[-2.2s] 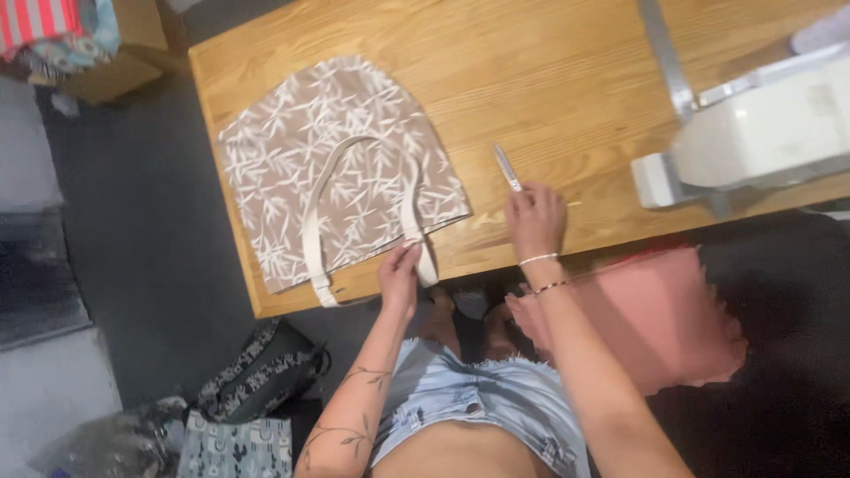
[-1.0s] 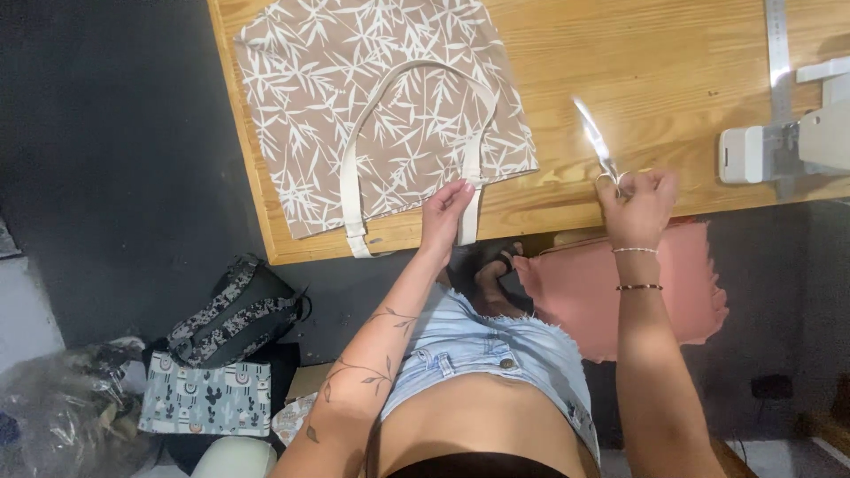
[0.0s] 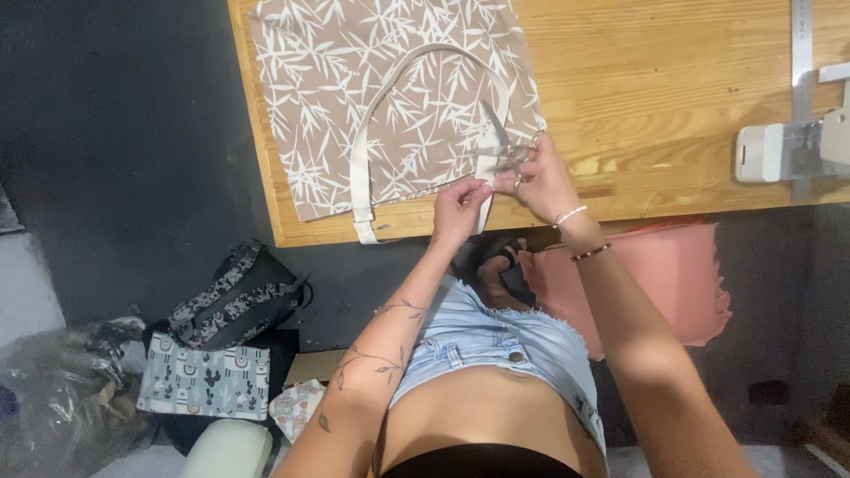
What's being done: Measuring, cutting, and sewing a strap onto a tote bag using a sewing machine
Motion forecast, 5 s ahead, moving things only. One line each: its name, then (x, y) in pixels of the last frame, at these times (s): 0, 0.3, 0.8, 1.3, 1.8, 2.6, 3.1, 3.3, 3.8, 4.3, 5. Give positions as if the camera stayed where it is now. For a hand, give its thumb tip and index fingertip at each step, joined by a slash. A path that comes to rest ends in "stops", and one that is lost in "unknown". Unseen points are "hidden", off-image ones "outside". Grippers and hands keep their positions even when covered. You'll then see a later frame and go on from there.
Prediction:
silver metal scissors: (506, 149) (504, 147) (546, 129) (541, 215) (541, 221) (528, 159) (539, 145) (544, 144) (534, 237) (532, 241) (528, 241)
right hand: (489, 186)/(520, 153) (499, 184)/(522, 159) (520, 164)/(548, 152) (548, 253)/(576, 246) (558, 258)/(575, 258) (492, 191)/(536, 179) (513, 178)/(545, 171) (529, 174)/(557, 171) (527, 271)/(547, 282) (513, 269)/(538, 288) (522, 266)/(549, 282)

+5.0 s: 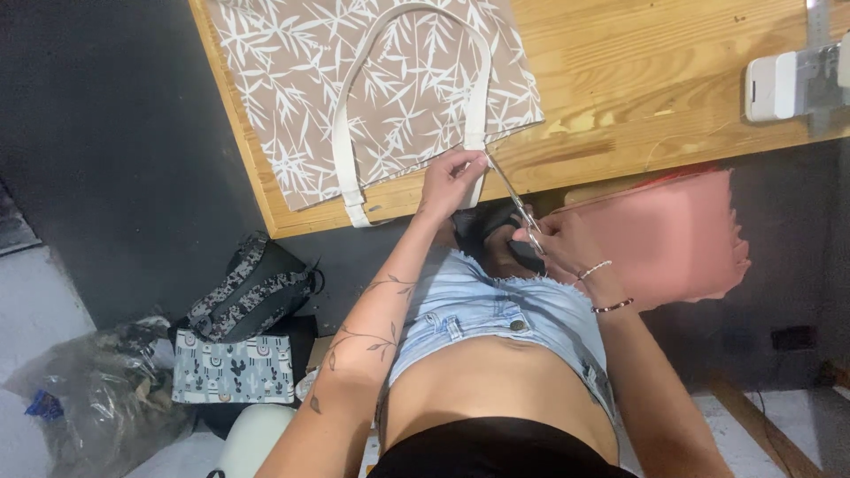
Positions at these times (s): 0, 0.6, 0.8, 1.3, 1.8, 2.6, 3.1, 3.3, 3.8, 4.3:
silver metal scissors: (522, 210) (522, 216) (522, 214) (526, 209) (521, 208) (527, 192) (567, 162) (592, 77) (547, 8) (541, 7)
left hand: (486, 159)/(486, 156) (486, 160)/(485, 154) (486, 161)/(485, 155) (486, 160)/(485, 155) (485, 161)/(483, 157) (483, 169)/(483, 167) (484, 159)/(486, 158) (475, 157)/(479, 158) (472, 174)/(471, 162) (467, 168)/(467, 155)
right hand: (517, 236)/(546, 250) (514, 239)/(540, 256) (514, 234)/(542, 251) (514, 237)/(546, 254) (516, 236)/(538, 248) (540, 225)/(568, 223) (558, 193)/(573, 211) (568, 108)/(581, 143) (542, 52)/(554, 64) (476, 170)/(489, 158)

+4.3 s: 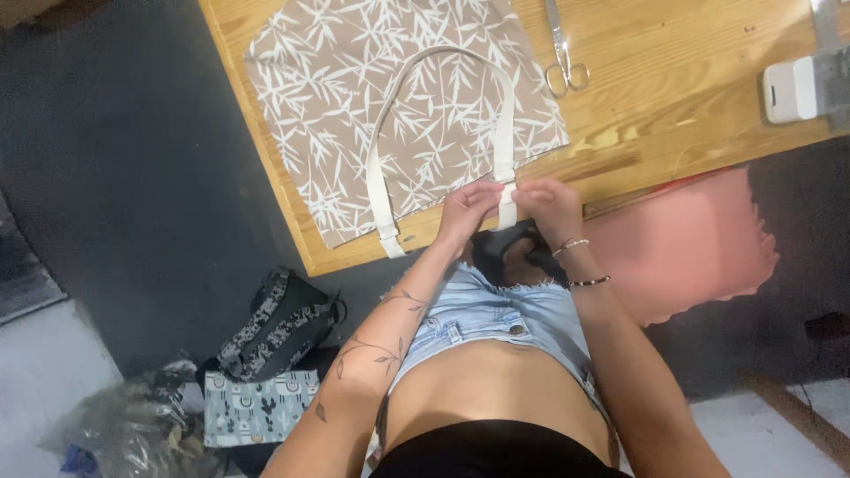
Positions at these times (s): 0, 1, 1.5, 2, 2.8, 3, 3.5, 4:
left hand: (503, 197)/(501, 185) (513, 196)/(504, 187) (516, 198)/(508, 187) (511, 198)/(495, 195) (385, 248)/(373, 246) (393, 238)/(374, 231) (391, 234)/(379, 231) (387, 223)/(380, 222)
right hand: (510, 198)/(521, 185) (599, 190)/(602, 193) (661, 216)/(659, 192) (534, 191)/(533, 183) (493, 194)/(501, 189) (490, 191)/(498, 185) (491, 187)/(494, 181) (460, 193)/(467, 186)

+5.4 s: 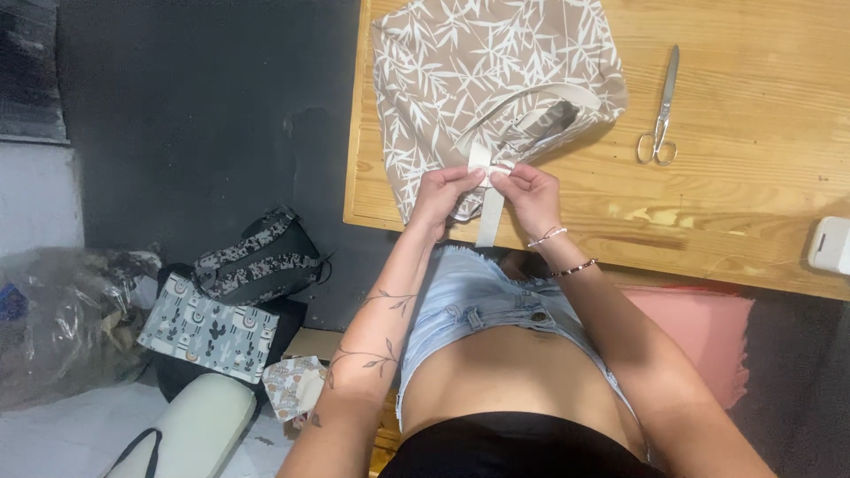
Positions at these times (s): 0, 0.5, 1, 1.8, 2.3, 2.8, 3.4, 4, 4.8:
left hand: (486, 173)/(481, 169) (489, 170)/(482, 170) (489, 169)/(483, 169) (503, 177)/(491, 173) (494, 175)/(486, 173) (488, 169)/(483, 170) (488, 170)/(483, 170) (490, 170)/(484, 170) (473, 183)/(465, 169)
right hand: (489, 175)/(496, 168) (490, 177)/(498, 169) (487, 174)/(495, 167) (498, 170)/(500, 178) (499, 171)/(505, 175) (491, 178)/(502, 178) (492, 176)/(498, 174) (494, 175)/(499, 178) (522, 187)/(525, 185)

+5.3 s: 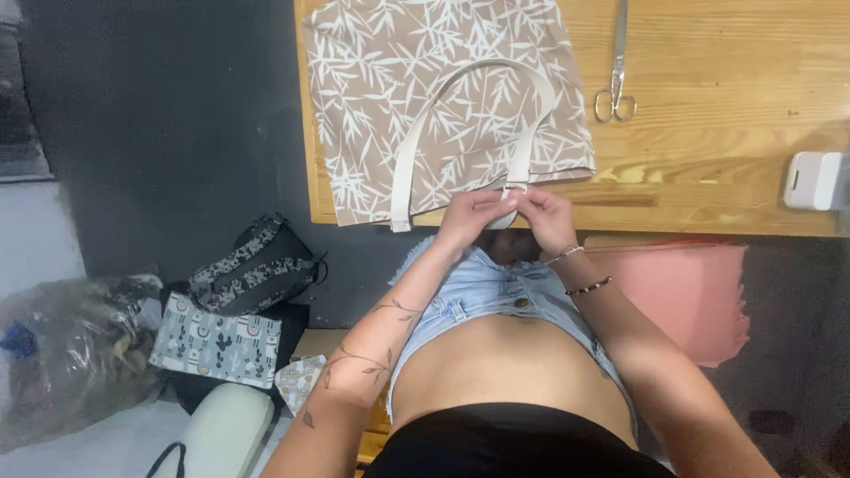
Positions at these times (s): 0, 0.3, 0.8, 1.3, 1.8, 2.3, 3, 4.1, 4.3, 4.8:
left hand: (522, 203)/(512, 192) (522, 210)/(511, 202) (531, 218)/(521, 210) (524, 207)/(521, 208) (525, 214)/(520, 207) stops
right hand: (509, 195)/(509, 190) (517, 193)/(513, 197) (555, 200)/(555, 200) (517, 202)/(519, 201) (519, 203)/(521, 204) (605, 171)/(613, 175) (567, 196)/(571, 188) (539, 212)/(543, 207) (540, 210)/(542, 206) (535, 213)/(534, 210)

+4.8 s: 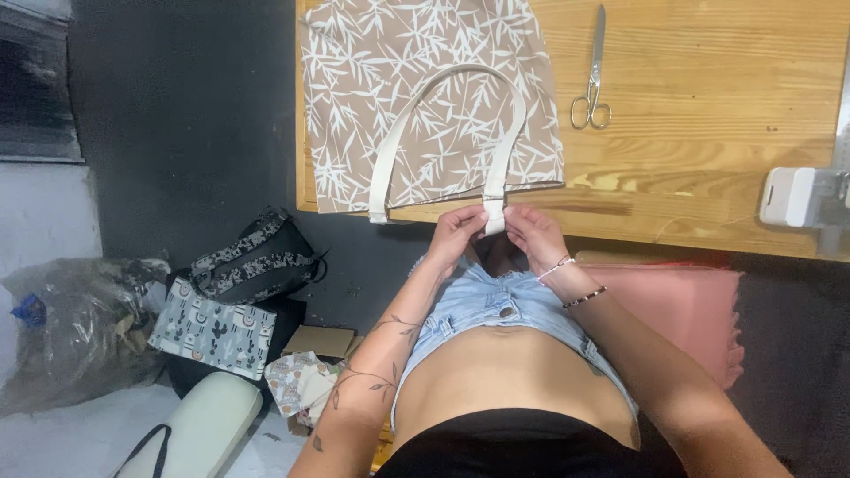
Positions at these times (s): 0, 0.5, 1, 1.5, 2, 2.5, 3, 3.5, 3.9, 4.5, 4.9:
beige leaf-print tote bag with cream straps: (432, 97) (432, 99) (430, 95) (423, 98) (424, 95) (406, 88) (415, 89) (408, 90) (416, 47) (478, 42) (458, 58)
left hand: (489, 214)/(491, 206) (489, 215)/(490, 206) (491, 224)/(490, 220) (398, 187)/(387, 173) (397, 187)/(387, 182) (275, 82)/(283, 82) (350, 168)/(352, 160) (324, 154)/(311, 143) (270, 4)/outside (352, 178)/(342, 164) (302, 185)/(350, 195)
right hand: (503, 212)/(505, 210) (499, 218)/(502, 211) (501, 224)/(506, 213) (498, 146)/(521, 124) (491, 180)/(503, 167) (486, 124)/(494, 126) (509, 177)/(518, 162) (501, 141)/(518, 132) (493, 175)/(517, 163) (473, 192)/(484, 181) (341, 280)/(343, 268)

